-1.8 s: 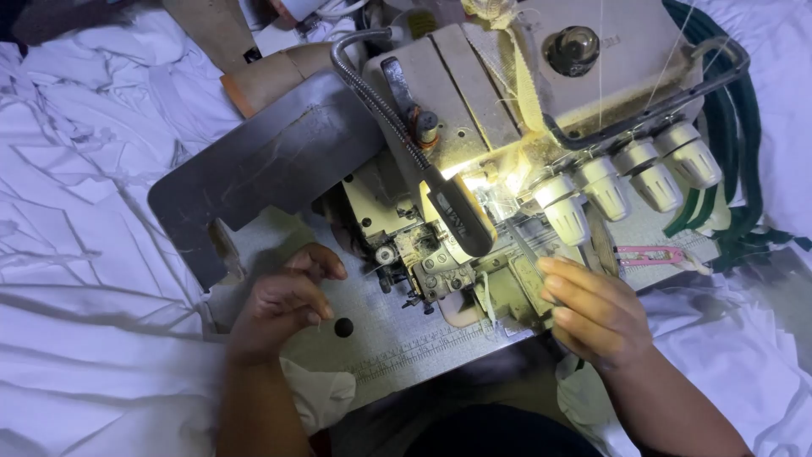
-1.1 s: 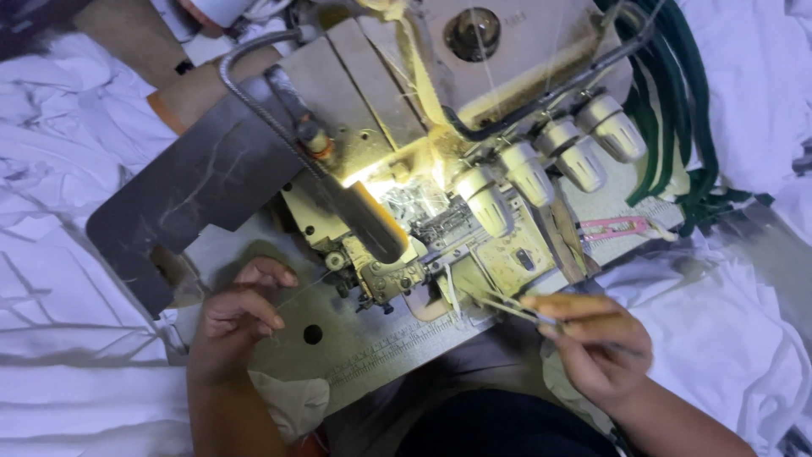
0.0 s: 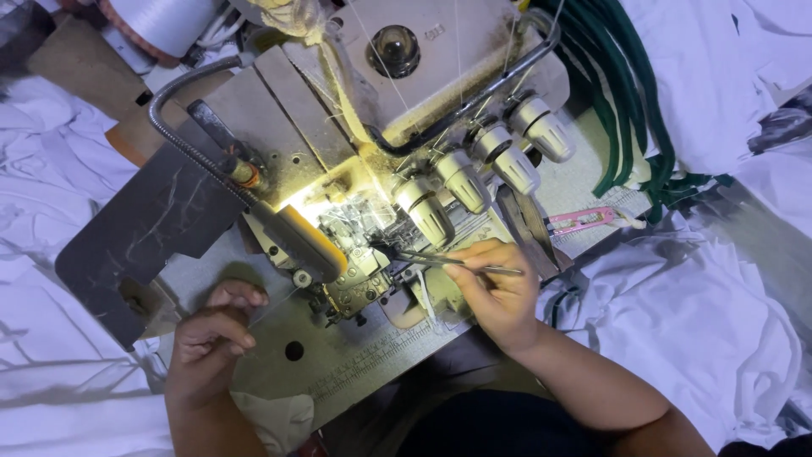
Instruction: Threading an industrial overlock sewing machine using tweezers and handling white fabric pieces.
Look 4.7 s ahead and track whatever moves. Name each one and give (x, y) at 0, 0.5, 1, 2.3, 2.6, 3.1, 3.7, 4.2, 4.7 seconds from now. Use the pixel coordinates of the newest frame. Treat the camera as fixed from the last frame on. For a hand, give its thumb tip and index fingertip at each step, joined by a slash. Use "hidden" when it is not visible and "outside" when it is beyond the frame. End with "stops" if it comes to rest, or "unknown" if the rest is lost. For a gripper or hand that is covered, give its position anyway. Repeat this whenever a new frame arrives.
metal tweezers: (457, 263) (504, 351) (485, 314) (471, 270) (478, 251) (502, 272) (463, 354) (353, 368) hidden
white sewing thread: (273, 306) (277, 309) (282, 303) (267, 306) (277, 304) (288, 297) (281, 298) (281, 356) hidden
left hand: (241, 341)/(250, 343) (253, 342)/(257, 343) (250, 342)/(257, 339) (238, 350)/(243, 354) (238, 352)/(249, 352) (244, 347)/(252, 344) (238, 346)/(249, 344) (280, 453)/(303, 445) (200, 427)/(225, 390)
right hand: (449, 270)/(468, 264) (523, 360)/(520, 356) (507, 346)/(512, 344) (469, 264)/(478, 279) (473, 246)/(496, 258) (511, 280)/(532, 273) (481, 366)/(477, 360) (340, 386)/(338, 392) (284, 435)/(260, 354)

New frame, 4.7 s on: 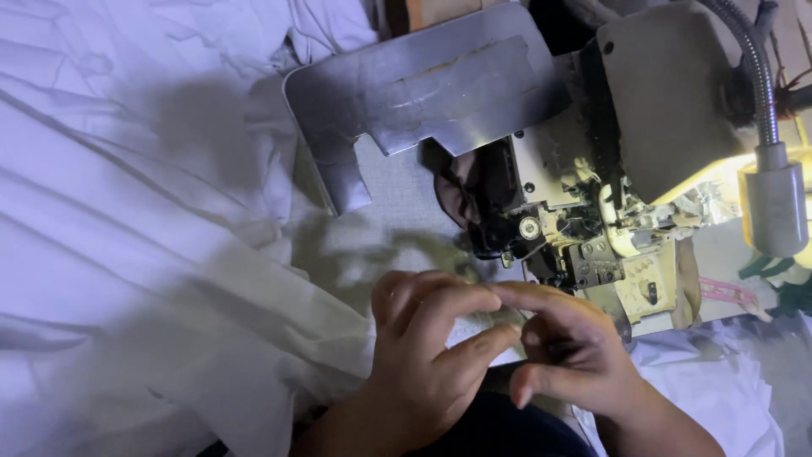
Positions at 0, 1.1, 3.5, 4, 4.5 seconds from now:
white sewing thread: hidden (571, 300) (533, 251) (537, 253) (527, 249)
left hand: (533, 358)/(513, 324) (565, 362)/(562, 380) (481, 319)/(486, 312) (476, 319)/(488, 339) (463, 310)/(478, 323)
right hand: (507, 393)/(498, 297) (611, 370)/(617, 334) unknown

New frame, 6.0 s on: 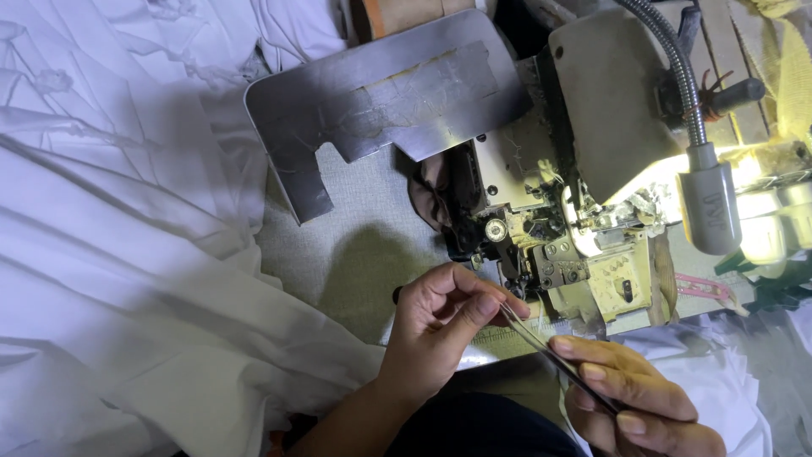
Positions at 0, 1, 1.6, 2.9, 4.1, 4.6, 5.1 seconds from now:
metal tweezers: (561, 363) (567, 334) (606, 315) (537, 256) (616, 313) (556, 277) (537, 263)
white sewing thread: (520, 311) hidden (553, 284) (516, 252) (590, 287) (517, 238) (514, 240)
left hand: (499, 297)/(496, 309) (548, 194)/(528, 178) (519, 153)/(527, 141) (497, 156)/(529, 155) (514, 147)/(545, 144) (512, 150)/(543, 144) (513, 148)/(540, 140)
right hand: (575, 384)/(590, 368) (640, 408)/(635, 388) (650, 326)/(604, 330) (536, 276)/(547, 297) (631, 297)/(601, 293) (616, 302)/(533, 284) (543, 275)/(555, 300)

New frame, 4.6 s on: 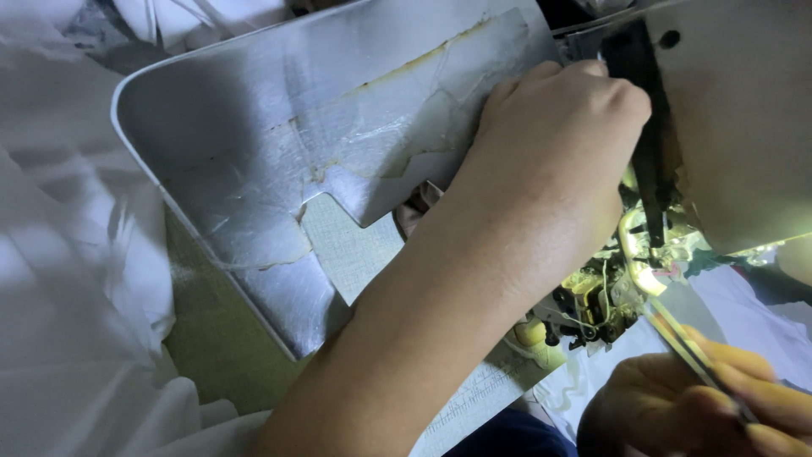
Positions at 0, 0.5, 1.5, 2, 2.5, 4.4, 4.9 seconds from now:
metal tweezers: (695, 362) (655, 339) (657, 335) (658, 333) (623, 321) hidden (710, 381)
left hand: (565, 170)/(611, 163) (575, 169)/(618, 160) (577, 157)/(627, 152) (585, 160)/(631, 149) (583, 156)/(632, 147) (567, 236)/(594, 253) (577, 230)/(573, 245)
right hand: (771, 384)/(716, 404) (686, 365)/(698, 393) unknown

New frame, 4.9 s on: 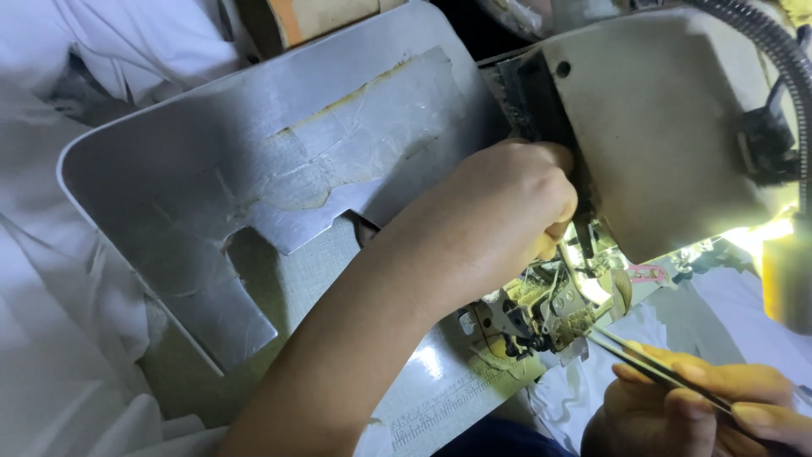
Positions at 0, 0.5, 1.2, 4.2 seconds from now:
metal tweezers: (666, 377) (645, 372) (637, 386) (739, 258)
left hand: (528, 235)/(514, 248) (542, 242)/(526, 244) (507, 237)/(533, 253) (324, 282)/(303, 307)
right hand: (702, 353)/(658, 387) (657, 372)/(710, 395) (642, 388)/(682, 412) (779, 254)/(761, 246)

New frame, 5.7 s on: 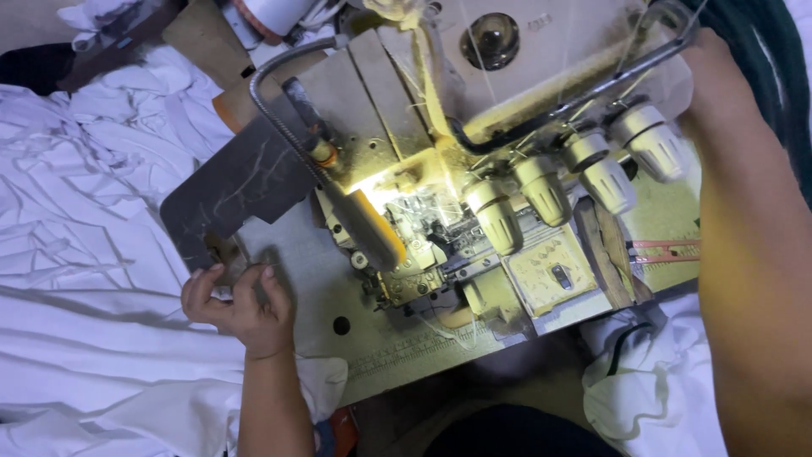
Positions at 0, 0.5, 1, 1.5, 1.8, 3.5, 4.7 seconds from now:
metal tweezers: hidden hidden (596, 290) (531, 269) (497, 280) hidden (534, 291)
white sewing thread: (302, 264) (308, 264) (316, 269) (320, 267) (319, 268) hidden hidden
left hand: (266, 270)/(260, 276) (273, 271)/(267, 274) (260, 271)/(266, 274) (267, 269)/(272, 270) (275, 275)/(268, 262) (396, 197)/(382, 172) (334, 202)/(327, 182)

